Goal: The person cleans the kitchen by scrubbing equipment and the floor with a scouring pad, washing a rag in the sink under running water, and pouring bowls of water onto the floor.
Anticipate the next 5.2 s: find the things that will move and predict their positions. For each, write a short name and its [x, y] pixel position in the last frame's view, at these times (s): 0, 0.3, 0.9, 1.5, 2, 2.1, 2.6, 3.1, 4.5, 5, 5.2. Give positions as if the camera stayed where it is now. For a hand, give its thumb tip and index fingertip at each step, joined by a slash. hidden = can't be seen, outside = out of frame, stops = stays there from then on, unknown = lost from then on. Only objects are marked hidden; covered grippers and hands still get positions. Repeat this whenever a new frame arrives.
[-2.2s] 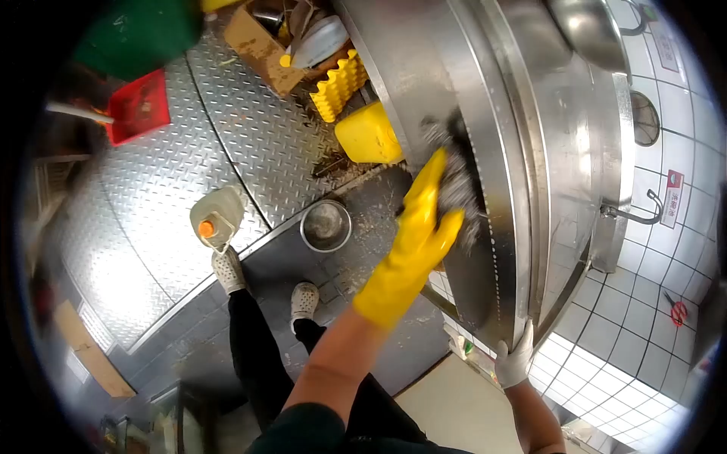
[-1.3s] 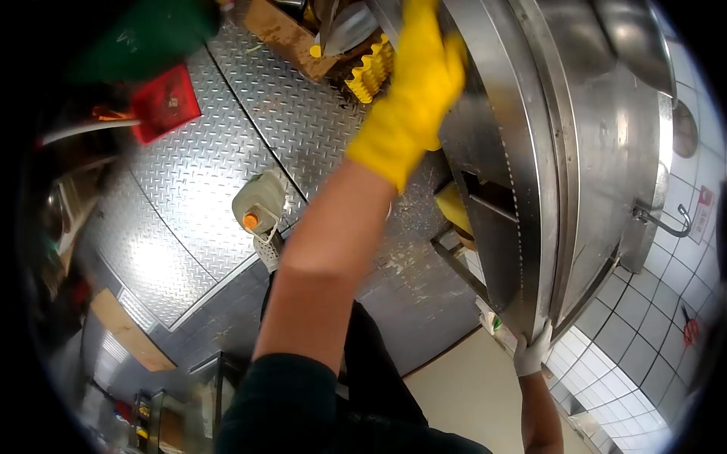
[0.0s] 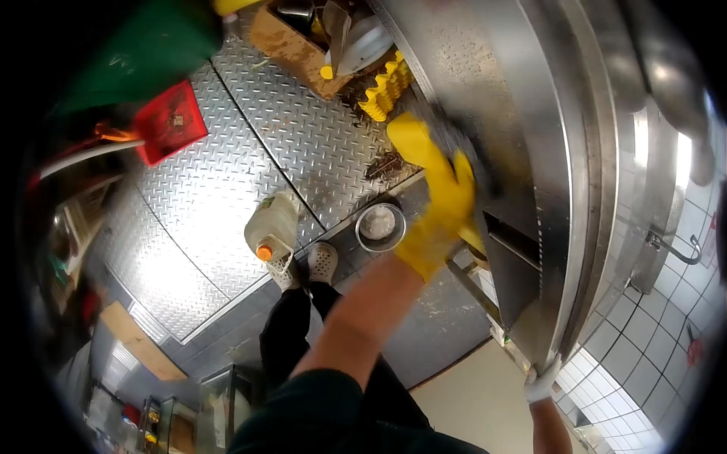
steel wool scouring pad: [460, 153] [445, 106] outside [431, 208] [396, 219] [403, 195] stops
white jug with yellow cap: [359, 48] [359, 48] [359, 48] [359, 48] [359, 48] [359, 48] [359, 48] [359, 48] [359, 48] [345, 25] [347, 21]
stained cardboard box: [298, 48] [298, 48] [298, 48] [298, 48] [298, 48] [298, 48] [298, 48] [298, 48] [337, 33] [303, 56] [303, 56]
left hand: [463, 155]/[443, 129] [473, 75]/[450, 41] unknown
right hand: [534, 368]/[558, 354] [531, 367]/[554, 349] [491, 412]/[526, 409] [393, 379]/[421, 378] [391, 309]/[407, 312] [400, 292]/[417, 297] [399, 254]/[422, 263] [385, 305]/[404, 313] [355, 299]/[372, 304] [357, 293]/[375, 295] [357, 290]/[375, 292]

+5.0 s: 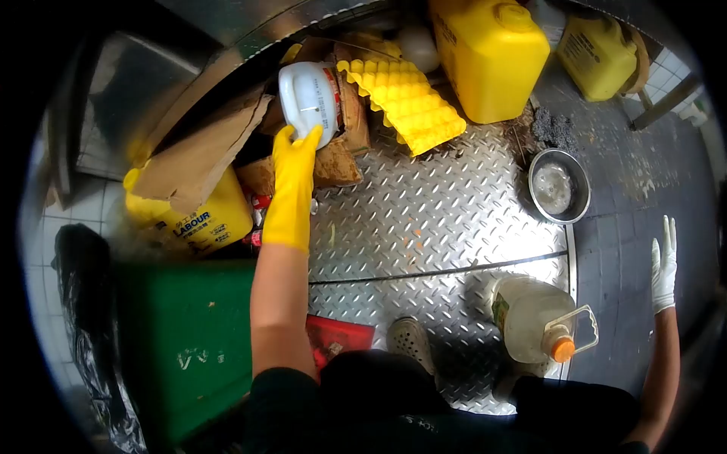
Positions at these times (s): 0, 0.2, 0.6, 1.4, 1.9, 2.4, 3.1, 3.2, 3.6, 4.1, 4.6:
clear bottle with orange cap: [534, 319] [534, 319] [534, 319] [534, 319] [534, 319] [534, 319] [534, 319] [534, 319] [534, 319] [528, 319] [602, 320]
white jug with yellow cap: [309, 102] [308, 104] [310, 104] [252, 100] [272, 61] hidden hidden hidden hidden hidden hidden
yellow egg tray: [403, 102] [403, 102] [403, 102] [403, 102] [403, 102] [408, 94] [290, 65] [287, 50] [329, 31] stops
left hand: [319, 128]/[297, 130] [303, 122]/[294, 125] [300, 114]/[280, 121] [204, 128]/[213, 122] [267, 74]/[257, 78] [414, 98]/[389, 87] [277, 77]/[280, 58] [321, 44]/[317, 44] [458, 132]/[451, 102] [483, 228]/[497, 199] [503, 216]/[515, 189]

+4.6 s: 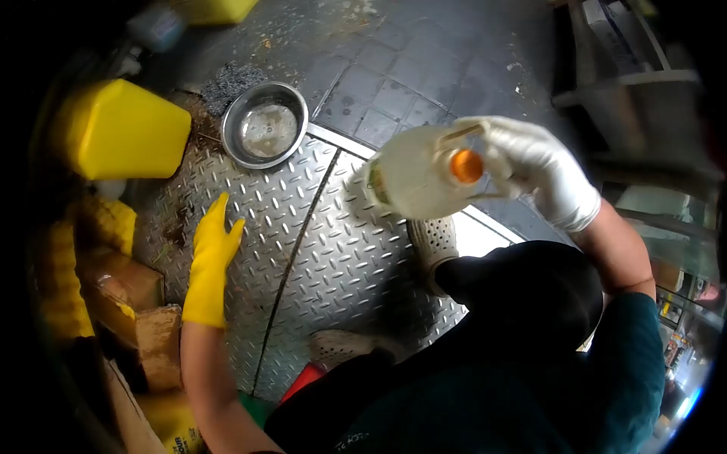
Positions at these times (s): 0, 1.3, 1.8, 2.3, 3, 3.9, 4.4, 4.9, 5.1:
steel wool scouring pad: [231, 83] [231, 83] [231, 83] [231, 83] [226, 98] [232, 186] [223, 108] [462, 155] [476, 150]
steel bowl: [265, 125] [265, 125] [252, 153] [241, 179] [233, 181] stops
clear bottle with orange cap: [423, 173] [235, 323] [217, 368] stops
left hand: [239, 224]/[223, 194] [206, 392]/[195, 384] unknown
right hand: [489, 127]/[463, 133] [210, 428]/[188, 381] unknown

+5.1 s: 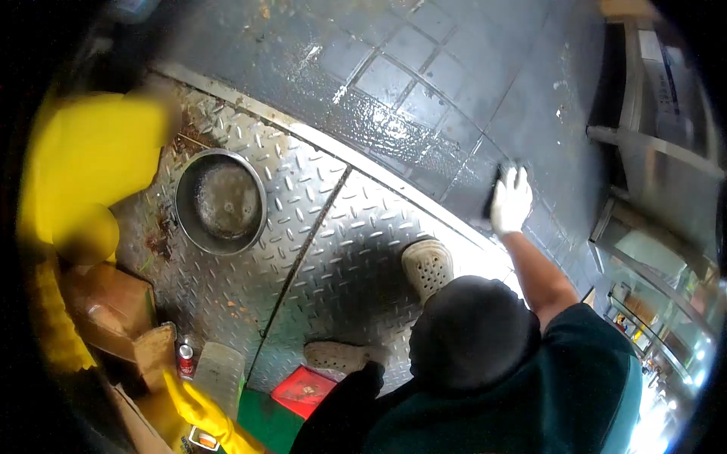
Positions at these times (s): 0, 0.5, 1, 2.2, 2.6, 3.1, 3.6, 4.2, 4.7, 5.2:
steel wool scouring pad: [502, 182] [271, 48] [540, 222] [497, 63] [308, 69] [533, 193] [320, 121] [523, 272] [462, 135] [316, 108]
left hand: [183, 384]/[165, 374] [185, 374]/[166, 360] [170, 361]/[149, 344] [183, 382]/[166, 369] [182, 376]/[161, 360] [181, 379]/[163, 363] [188, 380]/[169, 365] [185, 375]/[167, 357] [200, 371]/[178, 352] [249, 378]/[233, 364]
right hand: [503, 185]/[512, 169] [278, 61]/[280, 51] [555, 215]/[556, 219] [498, 65]/[501, 56] [315, 101]/[306, 82] [531, 195]/[537, 188] [330, 147]/[325, 125] [529, 271]/[529, 267] [464, 148]/[462, 129] [315, 120]/[302, 104]

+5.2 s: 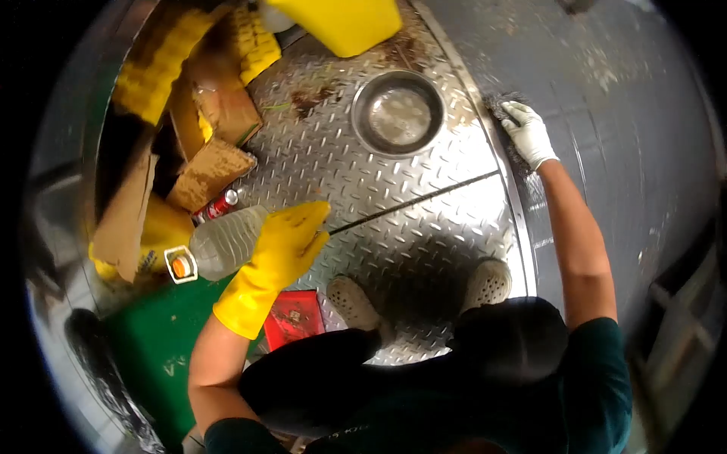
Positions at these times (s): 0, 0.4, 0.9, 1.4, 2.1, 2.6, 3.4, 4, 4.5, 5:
steel wool scouring pad: [508, 116] [382, 112] [424, 110] [609, 175] [639, 93] [668, 130] [632, 130] [502, 112] [560, 59] hidden
steel bowl: [398, 113] [398, 113] [403, 131] [405, 130] [405, 130] [405, 130] [405, 130] [406, 116] [339, 67] [278, 175]
left hand: [320, 234]/[326, 208] [340, 185]/[329, 161] [378, 147]/[372, 144] unknown
right hand: [505, 122]/[504, 105] [392, 124]/[384, 116] [395, 99]/[405, 87] [608, 175]/[616, 165] [644, 93]/[645, 97] [665, 129]/[667, 128] [627, 131]/[631, 127] [510, 127]/[503, 108] [562, 48]/[558, 31] unknown

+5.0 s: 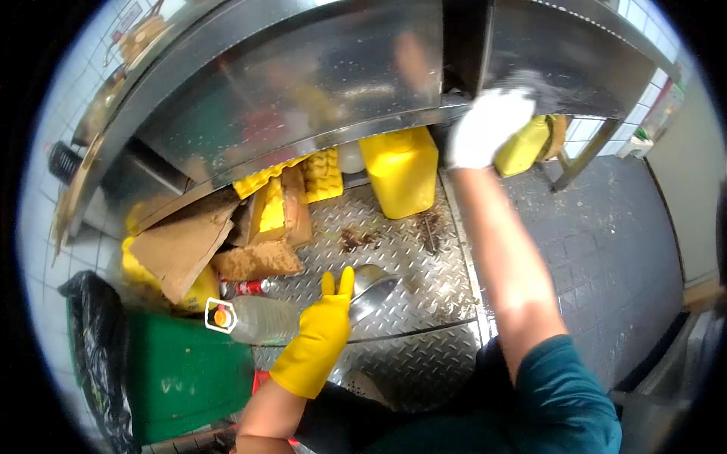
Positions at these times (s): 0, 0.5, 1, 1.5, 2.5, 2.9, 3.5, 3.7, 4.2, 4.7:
steel wool scouring pad: [520, 89] [409, 25] [185, 136] [383, 141] [197, 119] [363, 146] [466, 178] [493, 223] [513, 232] [502, 221]
steel bowl: [369, 292] [366, 284] [348, 290] [332, 296] [352, 295] [360, 299] [374, 298] [373, 296] [374, 289] [371, 274]
left hand: [336, 312]/[347, 270] [335, 300]/[347, 260] [333, 298]/[336, 264] [309, 309]/[317, 272] [327, 304]/[334, 266] [331, 303]/[340, 265] [339, 296]/[356, 265] [336, 297]/[351, 267] [337, 294]/[354, 262] [355, 298]/[353, 261]
right hand: [491, 95]/[512, 90] [383, 64]/[376, 33] [160, 166]/[146, 150] [398, 153]/[381, 142] [157, 171]/[142, 141] [551, 31]/[556, 15] [476, 186]/[481, 161] [491, 219]/[493, 203] [515, 237]/[508, 232] [502, 214]/[506, 203]

